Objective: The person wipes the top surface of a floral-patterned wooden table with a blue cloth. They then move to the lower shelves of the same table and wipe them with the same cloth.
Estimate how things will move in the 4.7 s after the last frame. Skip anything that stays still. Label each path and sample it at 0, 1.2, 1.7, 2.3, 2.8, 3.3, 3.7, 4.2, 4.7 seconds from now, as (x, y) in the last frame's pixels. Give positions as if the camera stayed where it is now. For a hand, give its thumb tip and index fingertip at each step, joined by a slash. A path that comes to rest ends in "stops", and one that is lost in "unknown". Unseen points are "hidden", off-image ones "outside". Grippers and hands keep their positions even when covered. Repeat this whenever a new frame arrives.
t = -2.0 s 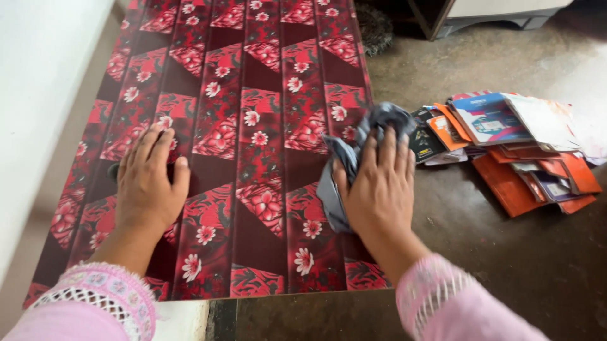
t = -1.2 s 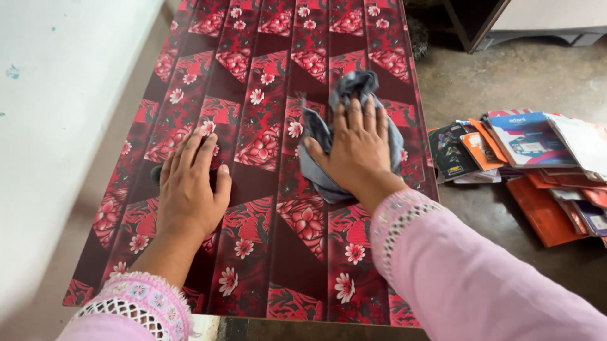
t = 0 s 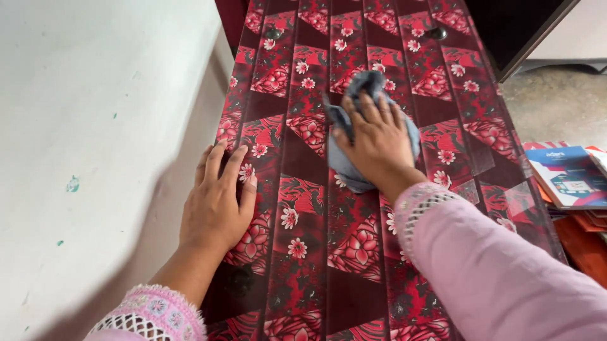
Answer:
blue cloth: (370, 133) (420, 135) (360, 144) (337, 114) (287, 102) (336, 109) (410, 75) (288, 112) (394, 84)
left hand: (251, 178)/(240, 149) (249, 167)/(224, 141) (246, 164)/(223, 146) (260, 130)/(246, 124) (258, 129)/(236, 97) (257, 115)/(232, 86) (261, 117)/(235, 90) (247, 123)/(239, 94) (266, 108)/(246, 88)
right hand: (335, 130)/(347, 95) (384, 134)/(401, 98) (321, 144)/(344, 103) (301, 114)/(322, 74) (262, 104)/(260, 74) (304, 110)/(314, 82) (378, 68)/(401, 40) (260, 113)/(262, 78) (361, 83)/(378, 51)

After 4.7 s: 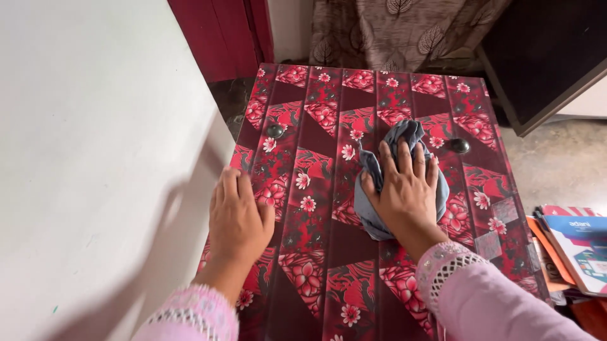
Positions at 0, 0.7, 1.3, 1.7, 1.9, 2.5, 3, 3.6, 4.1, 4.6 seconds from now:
blue cloth: (401, 180) (393, 174) (302, 155) (311, 184) (379, 191) (341, 154) (312, 135) (280, 131) (321, 166) (431, 170)
left hand: (263, 199)/(245, 176) (275, 173)/(269, 133) (269, 168)/(269, 140) (270, 167)/(270, 132) (269, 164)/(269, 131) (278, 172)/(261, 137) (276, 158)/(256, 121) (278, 143)/(257, 102) (276, 146)/(263, 120) (274, 146)/(264, 117)
right hand: (366, 175)/(386, 141) (360, 168)/(385, 135) (280, 153)/(283, 122) (288, 181)/(296, 146) (347, 190)/(363, 158) (308, 150)/(334, 118) (278, 135)/(302, 99) (258, 132)/(260, 101) (301, 166)/(301, 144) (398, 161)/(429, 135)

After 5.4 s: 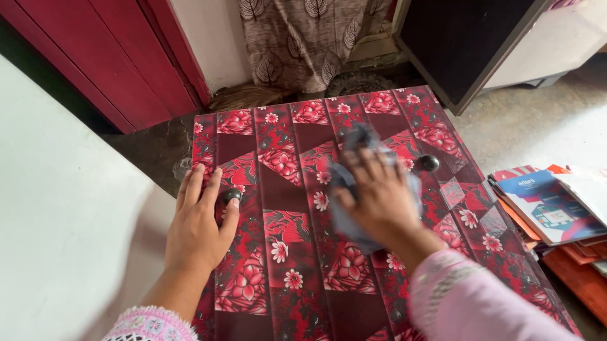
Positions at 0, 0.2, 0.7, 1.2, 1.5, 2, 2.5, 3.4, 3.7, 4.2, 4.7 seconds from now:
blue cloth: (373, 188) (392, 170) (316, 168) (244, 166) (310, 138) (396, 155) (316, 229) (425, 212) (385, 243) (413, 265) (450, 235)
left hand: (234, 201)/(216, 171) (236, 200)/(218, 169) (238, 201)/(219, 169) (236, 205)/(215, 167) (235, 200)/(211, 167) (232, 198)/(207, 165) (231, 199)/(208, 166) (220, 291)/(188, 260) (219, 285)/(188, 257) (226, 280)/(195, 254) outside/(185, 317)
right hand: (339, 190)/(350, 150) (354, 171)/(376, 135) (284, 173)/(295, 136) (220, 168)/(214, 138) (281, 138)/(290, 107) (366, 147)/(383, 117) (282, 238)/(285, 191) (389, 208)/(407, 171) (345, 247)/(356, 199) (374, 275)/(375, 223) (409, 242)/(414, 197)

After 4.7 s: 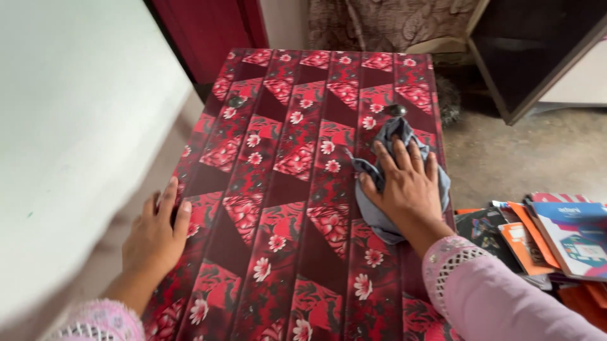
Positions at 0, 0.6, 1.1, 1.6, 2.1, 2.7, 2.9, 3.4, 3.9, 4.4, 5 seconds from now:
blue cloth: (401, 180) (402, 169) (253, 244) (259, 233) (243, 263) (308, 287) (284, 298) (282, 287) outside outside outside
left hand: (187, 208)/(172, 180) (187, 202)/(166, 179) (184, 207)/(162, 184) (166, 255)/(147, 264) (145, 253)/(144, 265) (146, 255)/(145, 267) (146, 255)/(145, 266) (118, 322)/outside (112, 326)/(104, 340) (116, 327)/outside (98, 325)/(111, 329)
right hand: (362, 177)/(379, 140) (363, 167)/(382, 131) (214, 249)/(228, 201) (213, 240)/(227, 194) (206, 263)/(218, 219) (265, 272)/(301, 232) (239, 285)/(274, 241) (234, 279)/(270, 234) outside/(146, 296) outside/(196, 318) outside/(206, 288)

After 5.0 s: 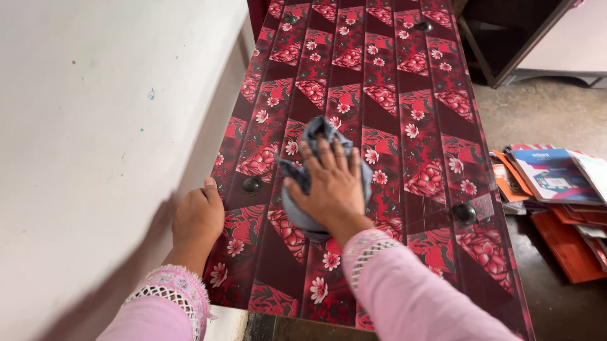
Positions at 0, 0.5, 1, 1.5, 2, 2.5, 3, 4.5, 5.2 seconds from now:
blue cloth: (324, 178) (296, 228) (350, 205) (239, 232) (352, 261) (332, 248) (255, 283) (482, 281) (465, 275)
left hand: (210, 180)/(207, 197) (210, 179)/(210, 199) (208, 178)/(210, 201) (212, 180)/(214, 195) (211, 183)/(210, 199) (199, 224)/(200, 244) (191, 226)/(193, 242) (357, 266)/(317, 206) (365, 269)/(315, 209)
right hand: (288, 181)/(305, 138) (263, 228)/(266, 187) (321, 193)/(350, 161) (218, 226)/(224, 190) (318, 257)/(337, 216) (294, 245)/(329, 211) (246, 307)/(227, 272) (458, 281)/(487, 245) (429, 273)/(443, 231)

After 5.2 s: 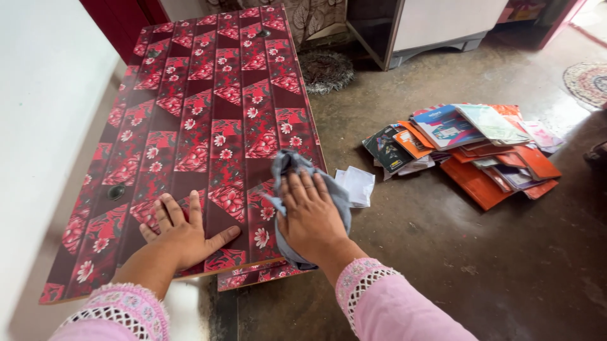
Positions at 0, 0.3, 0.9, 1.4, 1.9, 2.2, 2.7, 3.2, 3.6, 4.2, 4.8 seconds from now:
blue cloth: (308, 207) (264, 218) (197, 123) outside hidden hidden hidden hidden outside outside outside
left hand: (238, 230)/(190, 192) (236, 229)/(190, 192) (127, 103)/(195, 108) outside unknown
right hand: (277, 213)/(283, 175) (259, 222)/(239, 198) (207, 72)/(201, 70) unknown

